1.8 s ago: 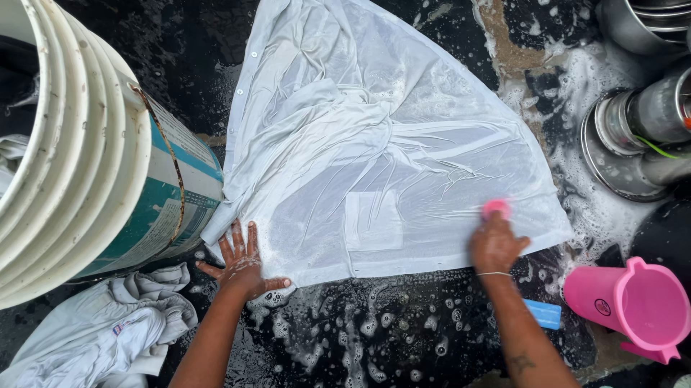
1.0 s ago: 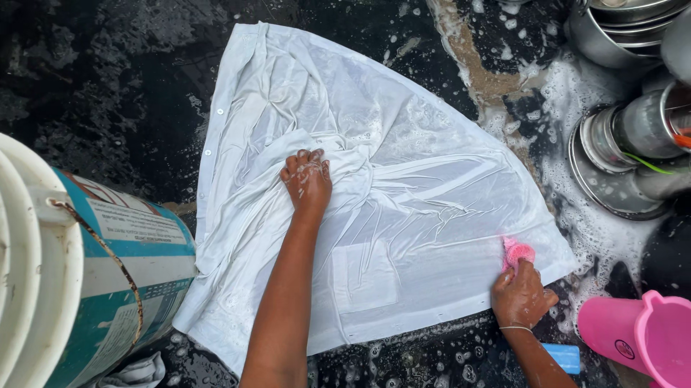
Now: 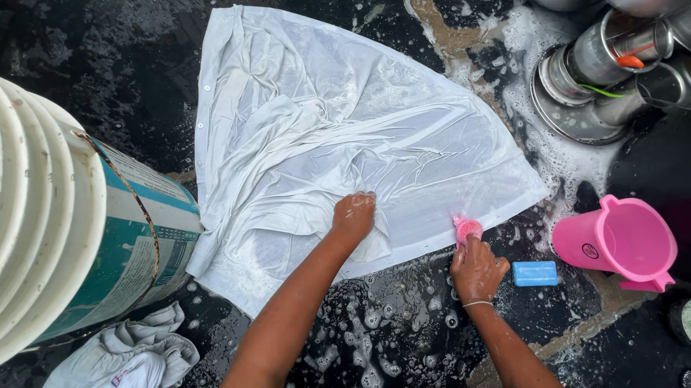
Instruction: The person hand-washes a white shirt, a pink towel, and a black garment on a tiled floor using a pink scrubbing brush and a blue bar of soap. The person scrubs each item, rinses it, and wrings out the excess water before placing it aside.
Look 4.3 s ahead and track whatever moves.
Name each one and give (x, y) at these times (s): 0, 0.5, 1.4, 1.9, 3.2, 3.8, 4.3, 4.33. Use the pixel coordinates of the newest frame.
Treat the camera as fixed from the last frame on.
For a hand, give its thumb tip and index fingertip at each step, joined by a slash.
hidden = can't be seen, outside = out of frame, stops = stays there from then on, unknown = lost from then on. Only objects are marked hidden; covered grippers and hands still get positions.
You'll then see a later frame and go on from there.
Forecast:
white button-up shirt: (335, 162) (336, 170) (349, 167) stops
pink scrubbing brush: (468, 232) (465, 235) (406, 257) (420, 229) (342, 210) (309, 270) (262, 229) (265, 232)
left hand: (381, 204)/(377, 193) (380, 257)/(380, 246) (416, 332)/(409, 304) (419, 334)/(410, 305) (427, 335)/(415, 305) (430, 339)/(419, 313) (435, 342)/(427, 311) (435, 342)/(427, 311)
right hand: (463, 248)/(468, 242) (462, 253)/(468, 243) (424, 268)/(414, 261) (426, 260)/(419, 252) (364, 226)/(358, 225) (329, 273)/(322, 270) (281, 243)/(278, 235) (285, 247)/(282, 239)

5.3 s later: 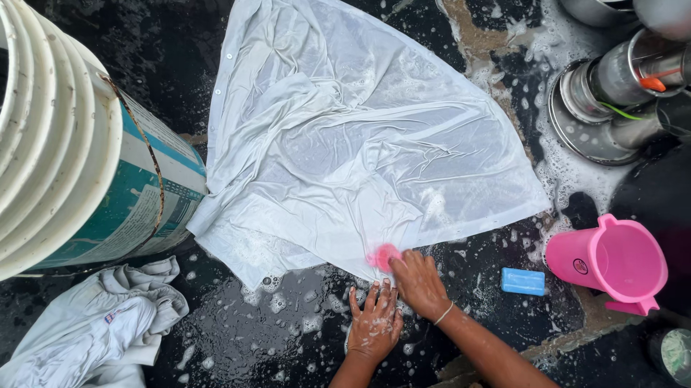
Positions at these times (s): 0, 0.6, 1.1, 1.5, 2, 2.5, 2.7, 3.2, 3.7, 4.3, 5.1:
white button-up shirt: (345, 151) (361, 172) (364, 203) (357, 186) (350, 185) (354, 183) (353, 183) (358, 175) (353, 173) (354, 164) (356, 172)
pink scrubbing brush: (384, 258) (454, 193) (474, 205) (326, 263) (264, 300) (373, 166) (228, 270) (279, 207) (266, 168) (196, 267) (372, 106)
left hand: (399, 313)/(394, 286) (419, 331)/(413, 319) (315, 294)/(265, 250) (293, 325)/(224, 289) (292, 331)/(225, 287) (291, 341)/(226, 292) (289, 340)/(230, 295) (291, 342)/(227, 292) stops
right hand: (402, 260)/(400, 258) (455, 212)/(458, 197) (469, 218)/(478, 200) (345, 270)/(339, 267) (291, 296)/(284, 287) (377, 185)/(377, 183) (261, 263)/(254, 256) (297, 223)/(294, 214) (279, 180)/(276, 178) (224, 264)/(210, 262) (360, 124)/(361, 121)

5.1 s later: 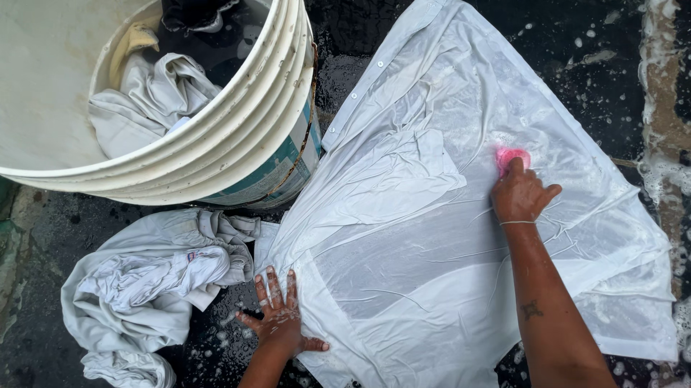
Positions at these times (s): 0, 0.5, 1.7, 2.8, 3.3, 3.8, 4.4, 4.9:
white button-up shirt: (464, 221) (466, 222) (457, 212) (473, 255) (434, 251) (441, 245) stops
pink scrubbing brush: (512, 163) (461, 147) (613, 237) (600, 263) (394, 214) (333, 260) (354, 196) (335, 299)
left hand: (329, 354)/(288, 272) (331, 356)/(290, 274) (353, 281)/(304, 251) (346, 282)/(334, 273) (275, 312)/(270, 319) (281, 314)/(276, 321) (285, 309)/(283, 317) (290, 302)/(288, 305)
right hand: (490, 175)/(491, 172) (443, 163)/(443, 162) (596, 249)/(601, 248) (577, 271)/(593, 261) (411, 233)/(398, 223) (361, 268)/(352, 266) (364, 219)/(354, 212) (347, 315)/(345, 299)

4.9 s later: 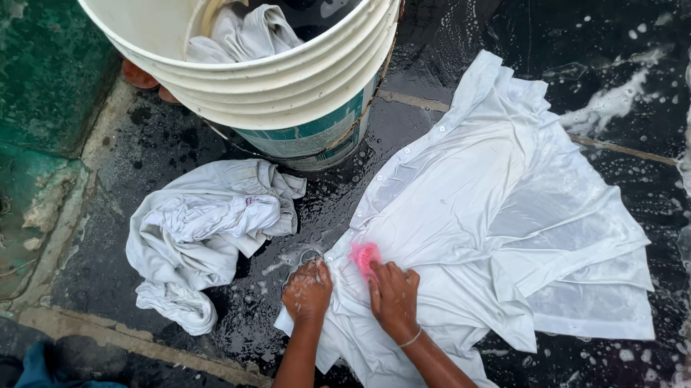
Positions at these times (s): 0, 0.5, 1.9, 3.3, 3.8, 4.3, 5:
white button-up shirt: (470, 226) (446, 249) (453, 239) (440, 258) (432, 265) (419, 260) (443, 268)
pink scrubbing brush: (366, 259) (474, 283) (567, 340) outside outside (553, 369) (506, 222)
left hand: (319, 262)/(315, 266) outside/(327, 374) (406, 113)/(403, 107) (390, 228)/(374, 194) (331, 184)/(327, 174) (419, 309)/(455, 306) (422, 292)/(445, 261)
right hand: (375, 275)/(376, 259) (473, 286)/(485, 277) (551, 344)/(572, 344) outside outside (580, 371)/(567, 359) (501, 239)/(508, 228)

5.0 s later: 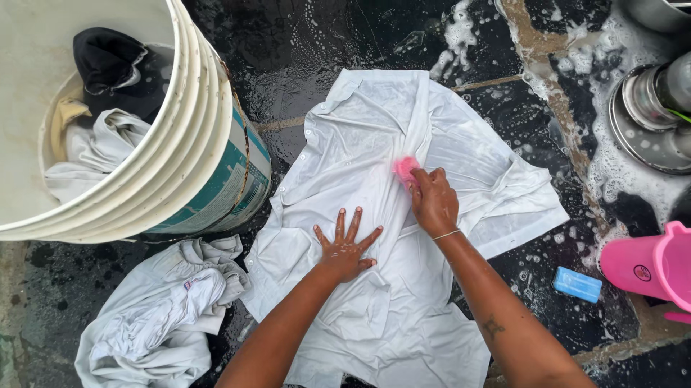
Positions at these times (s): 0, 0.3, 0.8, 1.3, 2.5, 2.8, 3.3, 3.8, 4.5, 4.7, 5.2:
white button-up shirt: (389, 232) (392, 206) (388, 199) (395, 200) (394, 185) (394, 179) (394, 178) (396, 180) (396, 208) stops
pink scrubbing brush: (407, 171) (391, 156) (394, 138) (417, 113) (397, 81) (319, 131) (326, 137) (338, 216) (446, 100) (438, 123) (453, 136)
left hand: (375, 265)/(381, 227) (375, 265)/(382, 227) (372, 264)/(379, 228) (331, 240)/(319, 221) (272, 221)/(269, 235) stops
right hand: (410, 187)/(411, 175) (407, 169)/(397, 160) (406, 156)/(398, 150) (418, 133)/(415, 129) (390, 106)/(387, 101) (333, 147)/(326, 142) (344, 152)/(337, 147) (360, 213)/(351, 205) (446, 115)/(447, 110) (438, 124)/(443, 111) (446, 151)/(453, 144)

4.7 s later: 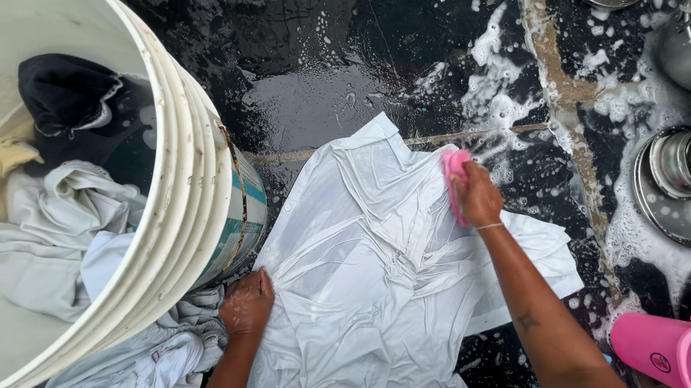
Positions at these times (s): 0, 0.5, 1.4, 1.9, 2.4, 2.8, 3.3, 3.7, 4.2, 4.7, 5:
white button-up shirt: (394, 264) (397, 270) (403, 271) (400, 265) (409, 263) (409, 264) (406, 259) (409, 264) (401, 281) (391, 307) (395, 305)
pink scrubbing brush: (456, 178) (472, 198) (384, 223) (312, 272) (289, 289) (494, 159) (447, 146) (305, 292) (316, 313) (483, 296) (483, 298)
left hand: (262, 270)/(257, 281) (261, 270)/(257, 282) (260, 271)/(254, 284) (261, 272)/(255, 282) (260, 272)/(257, 285) (262, 275)/(258, 287) (268, 275)/(257, 289) (266, 275)/(258, 290) (269, 270)/(258, 286) (285, 280)/(279, 270) (339, 292)/(364, 282)
right hand: (455, 179)/(462, 165) (463, 212)/(470, 205) (393, 242)/(389, 230) (344, 279)/(335, 269) (322, 288)/(312, 277) (472, 180)/(473, 171) (444, 154)/(446, 150) (332, 299)/(323, 286) (338, 320)/(334, 308) (478, 308)/(485, 302) (479, 308)/(487, 301)

